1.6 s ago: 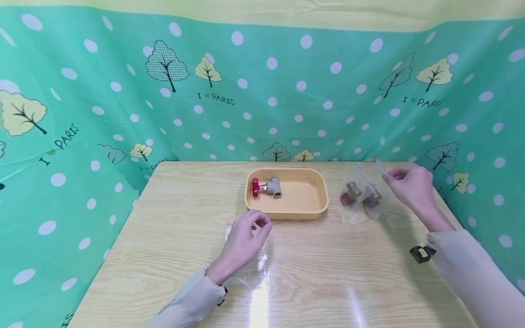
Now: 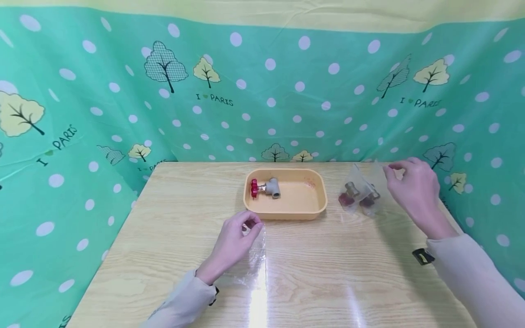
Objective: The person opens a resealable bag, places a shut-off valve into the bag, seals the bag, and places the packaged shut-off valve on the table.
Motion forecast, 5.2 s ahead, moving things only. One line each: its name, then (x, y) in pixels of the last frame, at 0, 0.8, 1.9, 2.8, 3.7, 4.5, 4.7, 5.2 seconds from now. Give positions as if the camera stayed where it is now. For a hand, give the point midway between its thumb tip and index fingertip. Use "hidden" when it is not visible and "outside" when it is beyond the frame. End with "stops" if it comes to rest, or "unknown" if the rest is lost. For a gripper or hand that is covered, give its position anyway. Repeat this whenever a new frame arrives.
clear resealable plastic bag: (248, 257) (247, 256) (256, 257) (266, 255) (276, 258) (285, 262) stops
left hand: (259, 227) (240, 245) (246, 254) (259, 260) (272, 268) (279, 273) (279, 274) (281, 270)
right hand: (388, 168) (316, 218) (295, 252) (296, 256) (302, 237) (305, 241) stops

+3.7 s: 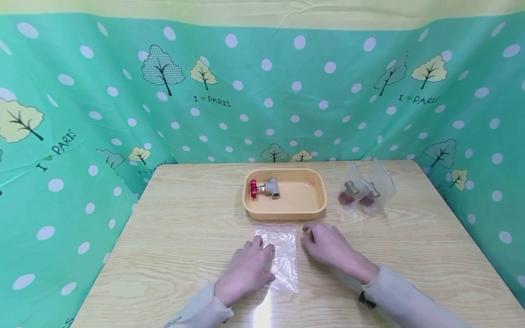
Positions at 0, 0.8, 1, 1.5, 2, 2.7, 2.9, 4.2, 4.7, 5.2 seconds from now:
clear resealable plastic bag: (276, 259) (284, 263) (285, 262) (286, 261) (291, 253) (292, 236) (294, 233) (292, 234) stops
left hand: (271, 268) (279, 274) (278, 274) (280, 270) (282, 273) (293, 231) (298, 226) (289, 235) (286, 240) (285, 235)
right hand: (301, 237) (304, 241) (306, 242) (307, 240) (310, 233) (308, 232) (302, 235) (292, 232) (297, 231) (300, 237)

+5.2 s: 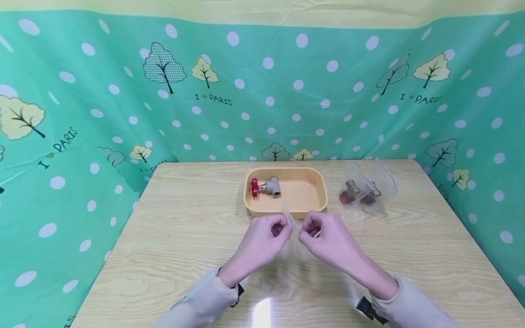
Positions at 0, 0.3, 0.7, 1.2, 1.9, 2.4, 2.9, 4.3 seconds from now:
left hand: (287, 234) (281, 234) (273, 234) (295, 230) (294, 226) (293, 230) (289, 242) (295, 230)
right hand: (301, 236) (307, 233) (304, 239) (300, 238) (290, 240) (291, 229) (303, 220) (295, 184)

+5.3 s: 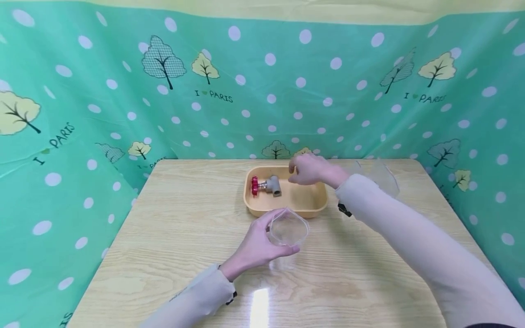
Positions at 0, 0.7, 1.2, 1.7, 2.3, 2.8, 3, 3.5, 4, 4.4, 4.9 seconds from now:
metal shut-off valve with red handwheel: (267, 186) (267, 186) (266, 185) (271, 191) (279, 193) (281, 195) (282, 194) (283, 193) (282, 192) (279, 190) (279, 188)
right hand: (287, 177) (272, 184) (272, 190) (275, 192) (281, 195) (287, 195) (288, 195) (290, 192) (288, 191) (285, 192) (283, 187)

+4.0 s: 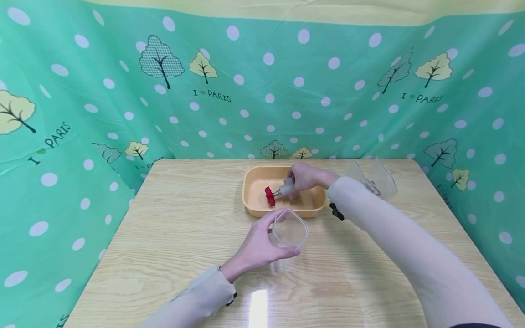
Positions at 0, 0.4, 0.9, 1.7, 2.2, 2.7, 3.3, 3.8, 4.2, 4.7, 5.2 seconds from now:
metal shut-off valve with red handwheel: (281, 191) (278, 190) (278, 188) (286, 184) (291, 179) (298, 177) (303, 176) (305, 181) (299, 196) (296, 207) (295, 211)
right hand: (287, 191) (284, 191) (281, 187) (287, 185) (293, 182) (300, 179) (307, 179) (308, 184) (302, 201) (303, 209) (303, 213)

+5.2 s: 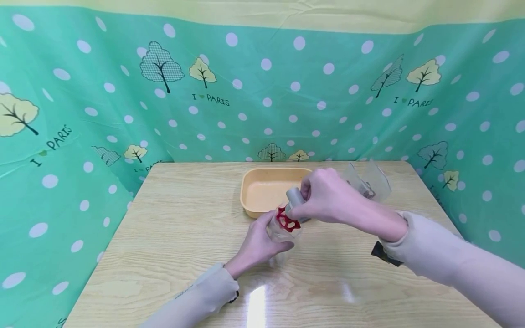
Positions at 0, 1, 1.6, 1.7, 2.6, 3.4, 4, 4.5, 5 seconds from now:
metal shut-off valve with red handwheel: (292, 210) (290, 215) (288, 218) (288, 218) (288, 219) (285, 221) stops
right hand: (300, 212) (294, 217) (292, 219) (293, 219) (294, 216) (292, 217) (290, 222) stops

